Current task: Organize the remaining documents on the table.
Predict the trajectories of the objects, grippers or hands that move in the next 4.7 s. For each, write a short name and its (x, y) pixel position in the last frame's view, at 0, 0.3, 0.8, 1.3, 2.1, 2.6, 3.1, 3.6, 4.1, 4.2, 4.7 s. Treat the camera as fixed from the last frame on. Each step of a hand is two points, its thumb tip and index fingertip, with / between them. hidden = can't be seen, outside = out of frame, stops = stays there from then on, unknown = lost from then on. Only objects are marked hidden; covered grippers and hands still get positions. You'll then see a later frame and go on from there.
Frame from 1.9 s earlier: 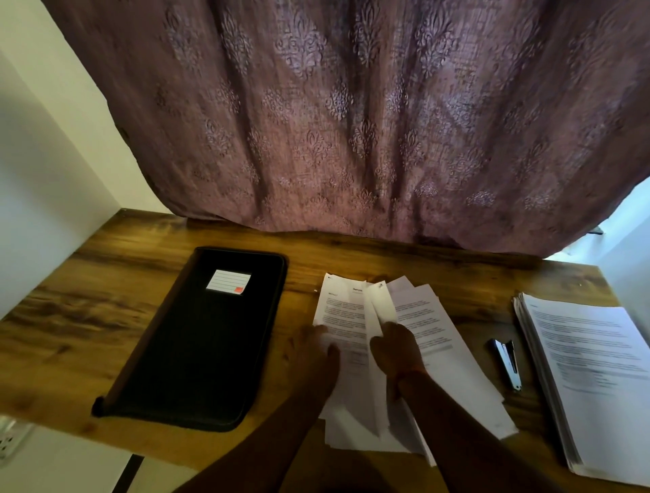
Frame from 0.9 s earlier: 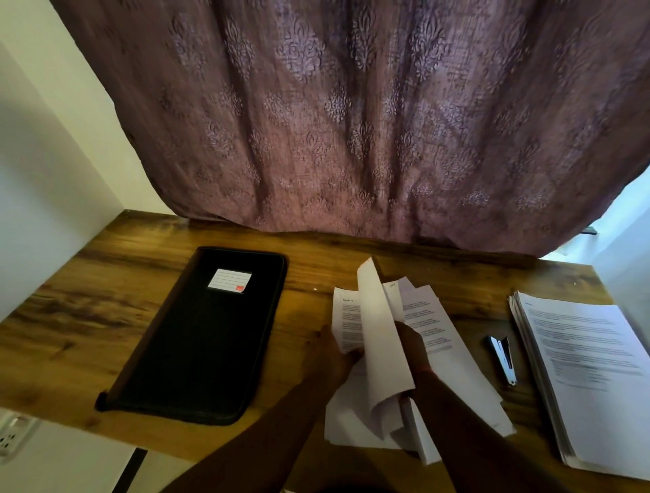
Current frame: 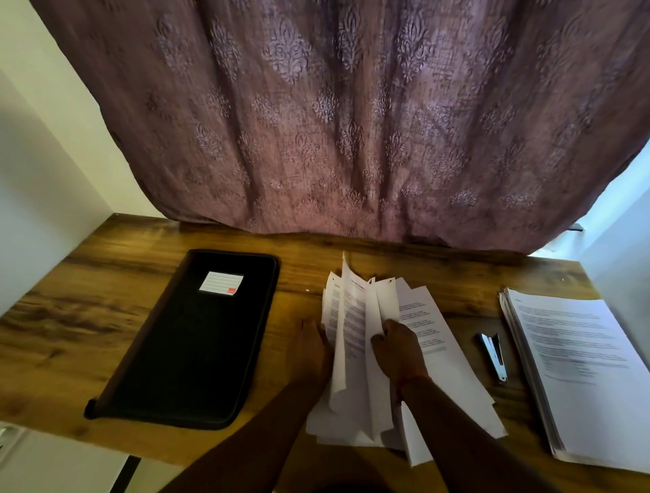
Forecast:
set of printed sheets: (384, 371) (382, 370) (389, 369) (383, 354) (389, 354) (376, 363) (388, 370) (389, 369) (421, 344) (426, 338) (384, 345)
left hand: (324, 333)/(323, 330) (323, 325)/(325, 329) (348, 247)/(340, 259) (280, 284)/(280, 292) (354, 344)/(351, 320) (307, 338)/(304, 326) (345, 337)/(344, 339) (339, 333)/(334, 320) (354, 258)/(362, 255) (375, 255)/(385, 254) (332, 316)/(340, 314)
right hand: (377, 332)/(377, 331) (377, 333)/(376, 331) (376, 335)/(374, 333) (418, 310)/(419, 311) (351, 325)/(365, 300) (381, 346)/(380, 331) (383, 343)/(387, 334) (385, 347)/(384, 331) (389, 335)/(389, 325) (394, 332)/(395, 320) (442, 300)/(441, 288)

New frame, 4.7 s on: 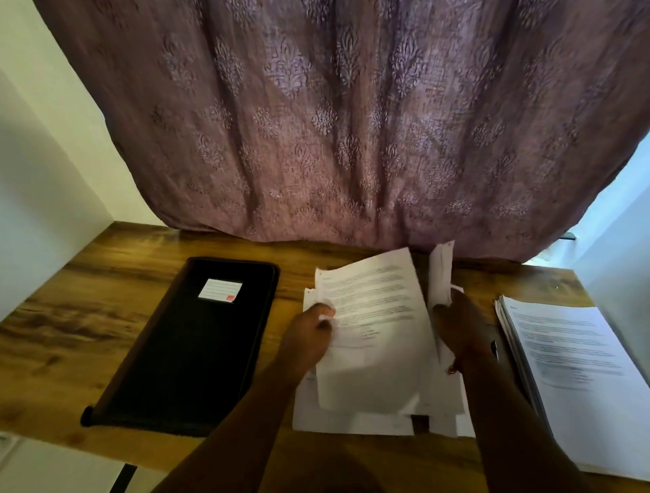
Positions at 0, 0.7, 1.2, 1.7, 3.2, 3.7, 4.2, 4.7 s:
set of printed sheets: (381, 351) (385, 371) (390, 373) (378, 380) (379, 292) (377, 296) (373, 299) (369, 297)
left hand: (329, 322)/(338, 320) (390, 358)/(396, 337) (353, 370)/(359, 354) (351, 357)/(351, 346) (338, 295)/(333, 278) (343, 244)/(330, 221) (340, 240)/(343, 236) (335, 253)/(336, 250)
right hand: (438, 305)/(436, 294) (368, 319)/(371, 315) (376, 324)/(377, 312) (374, 326)/(376, 332) (415, 291)/(415, 277) (420, 275)/(423, 266) (427, 257)/(425, 247) (407, 275)/(410, 264)

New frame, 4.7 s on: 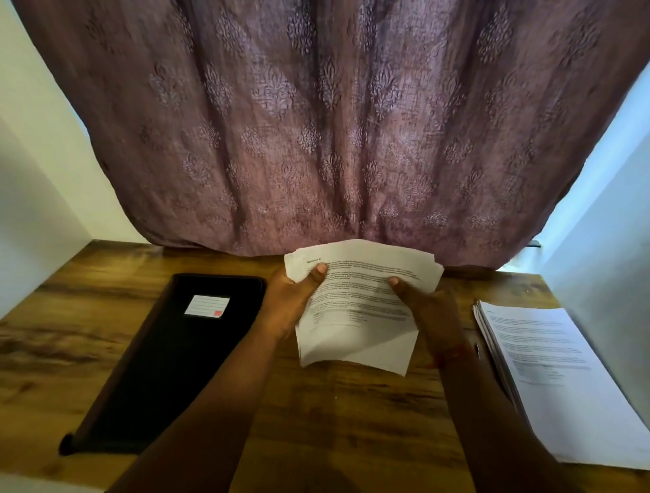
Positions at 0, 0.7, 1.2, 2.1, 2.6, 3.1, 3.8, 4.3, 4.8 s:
left hand: (325, 265)/(325, 262) (315, 258)/(311, 246) (321, 275)/(325, 274) (316, 254)/(316, 249) (311, 270)/(320, 266) (313, 260)/(315, 246) (322, 265)/(326, 260) (326, 278)/(332, 274) (321, 265)/(319, 248)
right hand: (392, 283)/(394, 273) (408, 270)/(413, 260) (385, 296)/(388, 285) (389, 275)/(393, 267) (390, 288)/(391, 279) (400, 264)/(400, 253) (383, 282)/(386, 272) (386, 286)/(389, 283) (393, 271)/(396, 255)

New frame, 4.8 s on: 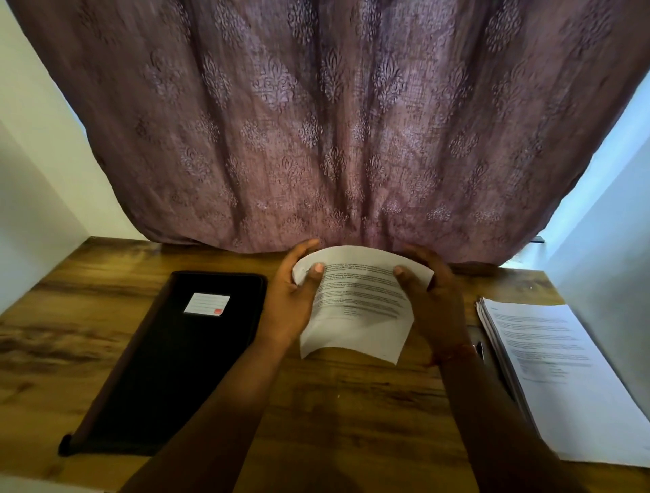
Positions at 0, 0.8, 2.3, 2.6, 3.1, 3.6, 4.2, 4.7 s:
set of printed sheets: (357, 302) (353, 303) (357, 303) (358, 295) (357, 296) (357, 296) (363, 331) (367, 365)
left hand: (324, 263)/(321, 245) (314, 256)/(319, 250) (314, 252)/(318, 240) (321, 262)/(330, 262) (322, 271)/(327, 268) (324, 273)/(330, 269) (331, 289)/(338, 285) (335, 325)/(336, 323)
right hand: (397, 269)/(400, 253) (398, 271)/(405, 257) (399, 259)/(401, 245) (386, 277)/(389, 266) (383, 285)/(388, 272) (384, 285)/(389, 276) (390, 290)/(386, 284) (425, 317)/(427, 320)

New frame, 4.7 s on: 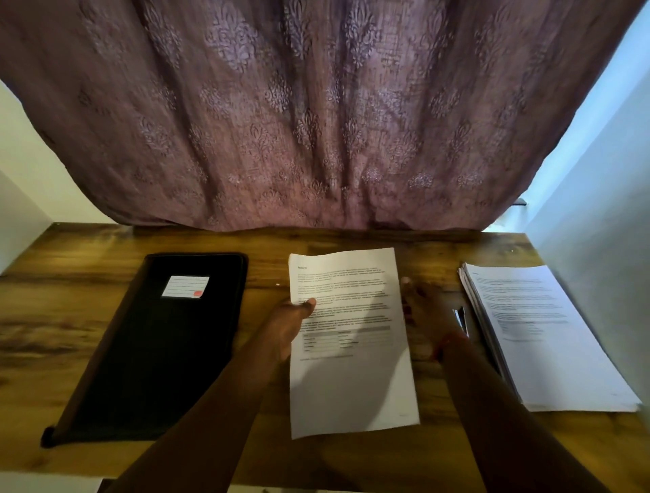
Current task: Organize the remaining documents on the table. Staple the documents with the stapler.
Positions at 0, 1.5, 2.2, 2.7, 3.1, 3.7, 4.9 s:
set of printed sheets: (350, 337) (339, 335) (335, 331) (344, 338) (345, 345) (348, 355) (343, 343)
small metal stapler: (461, 320) (334, 250) (311, 249) (313, 251) (315, 257) hidden hidden
left hand: (316, 300)/(318, 298) (310, 290)/(316, 288) (311, 281)/(314, 273) (322, 286)/(323, 279) (323, 288)/(325, 281) (324, 296)/(327, 285) (326, 282)/(327, 273)
right hand: (406, 287)/(409, 290) (329, 258)/(332, 238) (320, 256)/(312, 240) (329, 252)/(313, 238) (331, 251)/(320, 241) (328, 253)/(319, 254) (329, 246)/(319, 244)

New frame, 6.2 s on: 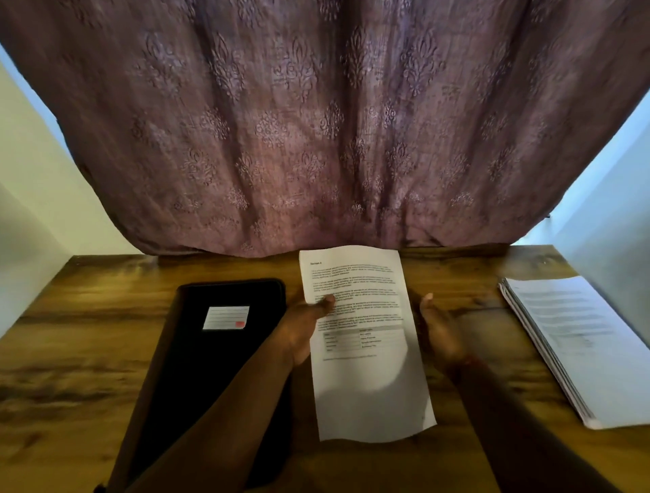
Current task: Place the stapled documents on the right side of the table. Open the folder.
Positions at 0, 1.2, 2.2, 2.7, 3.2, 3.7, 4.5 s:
set of printed sheets: (362, 341) (597, 344) (572, 340) (572, 320) (410, 329) (362, 360) (358, 362)
thick stack of documents: (577, 346) hidden (578, 349) (579, 329) (417, 337) (360, 365) (358, 368)
left hand: (337, 299)/(341, 291) (540, 299)/(535, 290) (546, 328)/(540, 317) (553, 310)/(539, 296) (377, 324)/(364, 308) (325, 335)/(324, 325) (296, 370)/(290, 352)
right hand: (419, 298)/(401, 299) (629, 312)/(629, 310) (593, 336)/(616, 311) (596, 307)/(601, 311) (440, 323)/(432, 317) (401, 357)/(410, 342) (381, 368)/(387, 343)

